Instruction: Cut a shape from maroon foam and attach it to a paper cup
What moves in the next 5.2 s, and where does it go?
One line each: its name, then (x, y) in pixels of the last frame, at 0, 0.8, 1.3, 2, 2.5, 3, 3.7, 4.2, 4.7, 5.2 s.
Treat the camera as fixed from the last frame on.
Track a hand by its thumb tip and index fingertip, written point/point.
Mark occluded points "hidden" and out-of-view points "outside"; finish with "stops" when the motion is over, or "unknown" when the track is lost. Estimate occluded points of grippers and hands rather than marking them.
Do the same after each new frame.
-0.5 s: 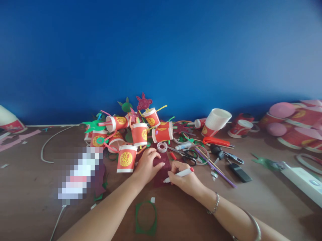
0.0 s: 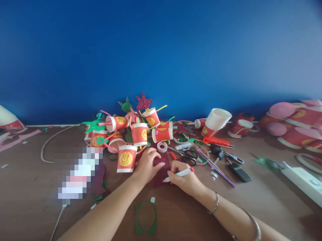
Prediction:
white marker with red end: (179, 175) (179, 166) (179, 166) (180, 167) (180, 167) (176, 170) (175, 171) (175, 170) (178, 166) (181, 167)
left hand: (162, 163)/(161, 160) (158, 159)/(161, 160) (158, 159)/(161, 160) (158, 160)/(161, 160) (154, 157)/(160, 158) stops
right hand: (169, 173)/(175, 177) (170, 164)/(175, 171) (171, 163)/(176, 169) (172, 164)/(177, 170) (172, 163)/(177, 169) (167, 167)/(173, 172) (166, 170)/(171, 172) (166, 170)/(170, 172) (170, 162)/(172, 168) (174, 165)/(177, 171)

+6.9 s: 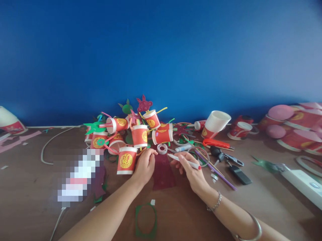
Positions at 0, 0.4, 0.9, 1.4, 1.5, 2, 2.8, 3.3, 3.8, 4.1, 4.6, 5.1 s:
maroon foam sheet: (164, 172) (164, 172) (164, 172) (164, 172) (164, 172) (164, 172) (164, 172) (164, 172) (164, 172) (164, 172) (164, 172) (157, 164)
white marker with red end: (184, 161) (190, 161) (181, 160) (182, 157) (185, 159) (192, 166) (186, 167) (189, 167) (186, 147) (187, 141) (185, 142) (185, 142)
red marker cap: (173, 157) (173, 157) (173, 157) (173, 157) (171, 157) (163, 158) (170, 170) (171, 169) (177, 139) stops
black-handled scissors: (186, 155) (186, 155) (186, 155) (186, 155) (186, 155) (186, 155) (186, 155) (186, 155) (186, 155) (186, 155) (184, 157) (196, 165)
left hand: (153, 154)/(158, 155) (155, 153)/(157, 154) (154, 153)/(156, 165) (163, 159)/(163, 164) (165, 162)/(167, 163) (165, 161)/(169, 159) (171, 172)/(172, 171) (171, 171)/(174, 168) (155, 154)/(160, 154) (155, 156)/(160, 156) (153, 156)/(158, 156) (180, 194)/(172, 179)
right hand: (179, 154)/(176, 159) (187, 152)/(183, 159) (178, 164)/(173, 158) (180, 163)/(174, 157) (179, 162)/(175, 157) (181, 162)/(176, 157) (184, 156)/(184, 172) (182, 157)/(185, 174) (182, 146)/(183, 145) (192, 144)/(190, 139) (195, 161)/(184, 155) (197, 169)/(190, 164)

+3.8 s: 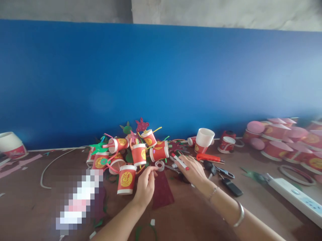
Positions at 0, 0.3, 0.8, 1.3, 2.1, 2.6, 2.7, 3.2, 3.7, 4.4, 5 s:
maroon foam sheet: (163, 190) (163, 190) (163, 190) (156, 179) (156, 179) (156, 179) (156, 179) (156, 180) stops
black-handled scissors: (181, 173) (181, 173) (180, 173) (191, 180) (181, 170) (178, 166) (178, 165) (177, 165) (175, 165) (171, 165) (167, 166)
left hand: (153, 171)/(158, 171) (154, 173)/(159, 173) (151, 174)/(157, 173) (179, 213)/(171, 197) (161, 201)/(169, 188) (160, 201)/(168, 184) (161, 201)/(168, 184) (161, 200)/(168, 184) (161, 201)/(168, 184) (162, 202)/(168, 183) (165, 200)/(172, 188)
right hand: (178, 162)/(178, 161) (187, 160)/(185, 155) (191, 177)/(180, 172) (193, 184)/(186, 180) (182, 173)/(181, 176) (181, 170)/(179, 172) (180, 169)/(178, 171) (179, 168)/(176, 171) (177, 169)/(173, 172) (173, 168)/(169, 172) (171, 170)/(167, 174)

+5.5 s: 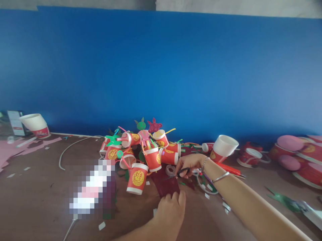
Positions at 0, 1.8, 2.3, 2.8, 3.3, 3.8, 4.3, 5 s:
maroon foam sheet: (166, 184) (173, 176) (178, 169) (172, 166) (166, 162) stops
black-handled scissors: (180, 172) (190, 174) (199, 172) (189, 177) (184, 181) stops
left hand: (176, 205)/(182, 193) (184, 199)/(187, 194) (184, 175)/(179, 178) unknown
right hand: (182, 177)/(178, 178) (182, 175)/(187, 170) (189, 173)/(194, 170) (182, 181)/(182, 178) (177, 185)/(176, 186) (179, 183)/(179, 186) stops

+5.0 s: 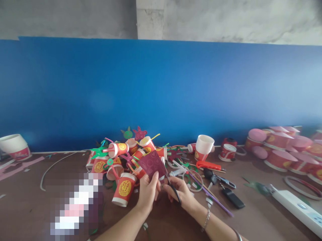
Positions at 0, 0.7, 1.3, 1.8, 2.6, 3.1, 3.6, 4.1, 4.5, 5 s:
maroon foam sheet: (152, 165) (153, 166) (153, 165) (154, 165) (155, 165) (157, 162) (159, 161) (160, 161) (160, 162) (164, 167)
left hand: (159, 171)/(159, 189) (158, 170)/(158, 188) (156, 170)/(156, 185) (158, 171)/(157, 186) (154, 169)/(153, 178) (153, 169)/(149, 167) (160, 172)/(161, 183) (161, 174)/(161, 184) (160, 173)/(160, 183) (152, 170)/(156, 180)
right hand: (163, 186)/(165, 189) (163, 186)/(165, 189) (163, 187)/(167, 190) (164, 187)/(167, 189) (164, 188)/(169, 191) (164, 187)/(169, 190) (163, 188)/(167, 190) (164, 188)/(168, 190) (164, 188)/(168, 191) (164, 193)/(168, 196)

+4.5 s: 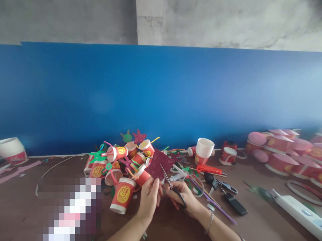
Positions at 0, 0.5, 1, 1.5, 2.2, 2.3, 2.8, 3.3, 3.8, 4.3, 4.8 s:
maroon foam sheet: (159, 166) (164, 171) (165, 173) (167, 175) (168, 176) (167, 176) (170, 177) (171, 177) (171, 177) (172, 177) (173, 179)
black-handled scissors: (171, 186) (170, 191) (170, 192) stops
left hand: (160, 178)/(160, 189) (152, 174)/(155, 185) (157, 177)/(157, 186) (157, 177)/(156, 187) (157, 177)/(156, 188) (157, 178)/(157, 188) (160, 179)/(158, 189) (158, 178)/(161, 188) (159, 178)/(161, 188) stops
right hand: (164, 194)/(168, 197) (164, 199)/(168, 202) (165, 200)/(167, 203) (167, 201)/(172, 205) (167, 202)/(170, 204) (167, 202)/(168, 200) (166, 202)/(164, 190) (166, 201)/(165, 194) (166, 201)/(165, 194) (165, 200)/(165, 195) (166, 199)/(170, 202)

